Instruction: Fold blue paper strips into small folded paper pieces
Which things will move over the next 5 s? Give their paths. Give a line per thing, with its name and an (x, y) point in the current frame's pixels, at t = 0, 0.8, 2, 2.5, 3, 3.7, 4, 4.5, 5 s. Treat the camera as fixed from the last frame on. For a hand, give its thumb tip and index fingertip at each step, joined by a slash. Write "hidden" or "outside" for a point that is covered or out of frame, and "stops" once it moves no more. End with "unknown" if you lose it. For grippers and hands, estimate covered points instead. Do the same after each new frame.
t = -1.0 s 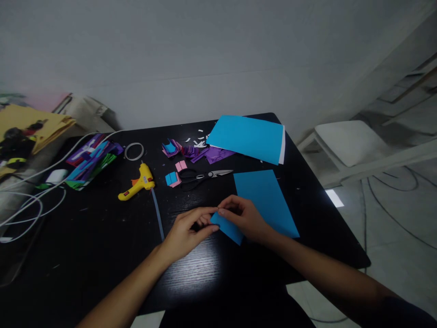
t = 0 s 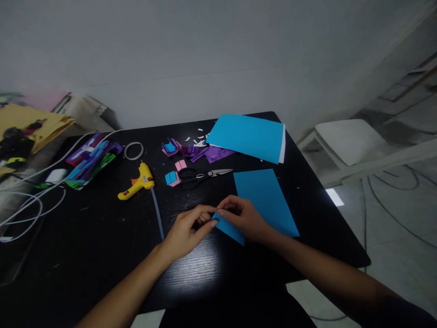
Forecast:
blue paper strip: (229, 229) (227, 232) (228, 228) (227, 228) (223, 221) (221, 222) (221, 222) (224, 227) (225, 230)
left hand: (214, 222)/(217, 212) (214, 219)/(214, 220) (213, 218)/(214, 215) (212, 218)/(211, 223) (209, 215)/(208, 219) (209, 215)/(209, 219) (209, 215)/(209, 219) (212, 218)/(210, 223) (213, 219)/(212, 224)

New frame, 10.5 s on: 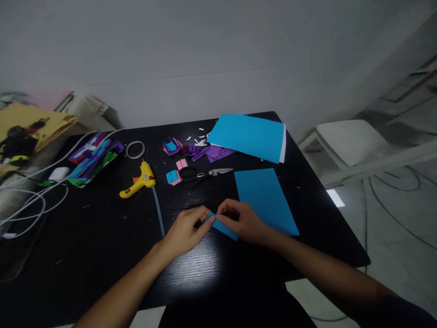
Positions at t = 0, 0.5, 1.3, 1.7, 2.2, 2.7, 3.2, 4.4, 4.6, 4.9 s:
blue paper strip: (224, 228) (224, 228) (224, 227) (224, 227) (224, 227) (224, 227) (222, 229) (211, 214) (208, 211) (206, 209)
left hand: (213, 218)/(211, 223) (213, 218)/(211, 224) (213, 217)/(211, 224) (213, 218)/(210, 225) (213, 218)/(211, 224) (213, 217)/(210, 224) (212, 218)/(209, 225) (199, 207)/(201, 212) (195, 205)/(198, 210) (192, 204)/(195, 208)
right hand: (216, 217)/(218, 218) (216, 217)/(218, 219) (216, 217)/(218, 218) (216, 217)/(218, 219) (215, 217)/(218, 218) (215, 217)/(218, 218) (214, 218)/(216, 219) (216, 216)/(218, 208) (216, 215)/(223, 214) (217, 212)/(222, 211)

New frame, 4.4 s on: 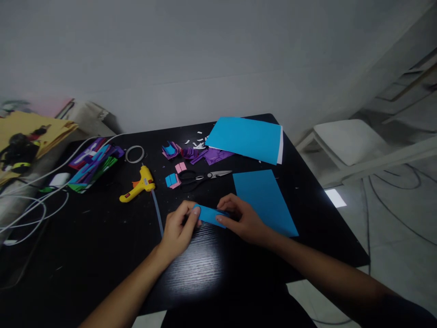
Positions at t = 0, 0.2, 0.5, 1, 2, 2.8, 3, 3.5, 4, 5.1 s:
blue paper strip: (211, 216) (208, 213) (206, 212) (205, 210) (203, 208) (203, 208) (204, 208) (204, 210) (205, 208) (209, 214)
left hand: (199, 210)/(201, 215) (195, 208)/(198, 213) (192, 206)/(195, 210) (191, 206)/(193, 210) (191, 204)/(193, 208) (190, 204)/(193, 209) (191, 205)/(194, 209) (191, 207)/(195, 210) (191, 205)/(194, 210) (208, 214)/(209, 214)
right hand: (216, 218)/(218, 211) (216, 217)/(223, 217) (217, 214)/(222, 213) (216, 213)/(222, 205) (215, 213)/(219, 207) (216, 211)/(220, 208) (216, 212)/(222, 207) (216, 210)/(222, 209) (217, 208)/(219, 209) (220, 203)/(222, 204)

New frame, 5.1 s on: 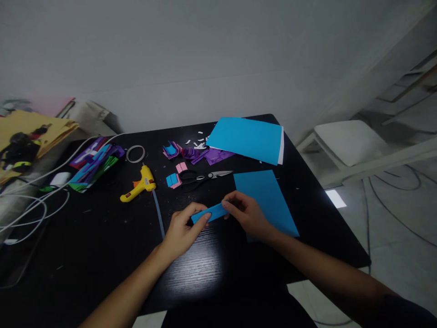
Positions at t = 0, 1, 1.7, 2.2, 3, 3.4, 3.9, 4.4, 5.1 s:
blue paper strip: (210, 214) (209, 217) (210, 220) (211, 224) (212, 231) (211, 232) (209, 230) (210, 219) (224, 203)
left hand: (208, 214)/(209, 214) (209, 216)/(209, 215) (212, 223)/(216, 213) (213, 226)/(219, 214) (212, 226)/(220, 215) (212, 225)/(219, 217) (212, 222)/(214, 212) (208, 214)/(213, 212) (217, 219)/(214, 211)
right hand: (220, 203)/(222, 204) (214, 215)/(218, 211) (216, 216)/(219, 218) (216, 217)/(219, 219) (215, 219)/(218, 222) (215, 220)/(217, 222) (214, 218)/(217, 220) (221, 205)/(218, 200) (225, 196)/(216, 200)

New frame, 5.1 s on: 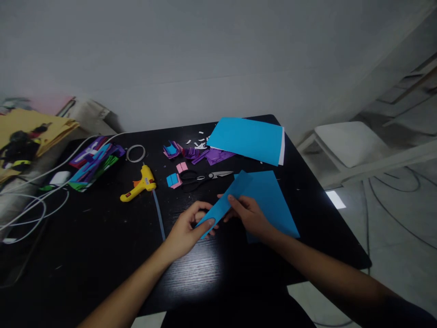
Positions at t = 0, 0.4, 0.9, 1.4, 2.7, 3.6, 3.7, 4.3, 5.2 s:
blue paper strip: (224, 203) (220, 214) (217, 218) (214, 219) (225, 225) (217, 216) (216, 214) (212, 206) (209, 212)
left hand: (217, 219)/(214, 212) (216, 216)/(213, 218) (212, 215)/(211, 222) (211, 213)/(210, 220) (215, 213)/(213, 218) (212, 211)/(208, 219) (211, 210)/(207, 218) (205, 205)/(205, 214) unknown
right hand: (225, 196)/(216, 201) (219, 206)/(222, 223) (217, 212)/(222, 229) (215, 218)/(217, 230) (218, 210)/(213, 209) (214, 216)/(219, 219) (214, 215)/(218, 218) (216, 212)/(218, 218) (217, 210)/(217, 220)

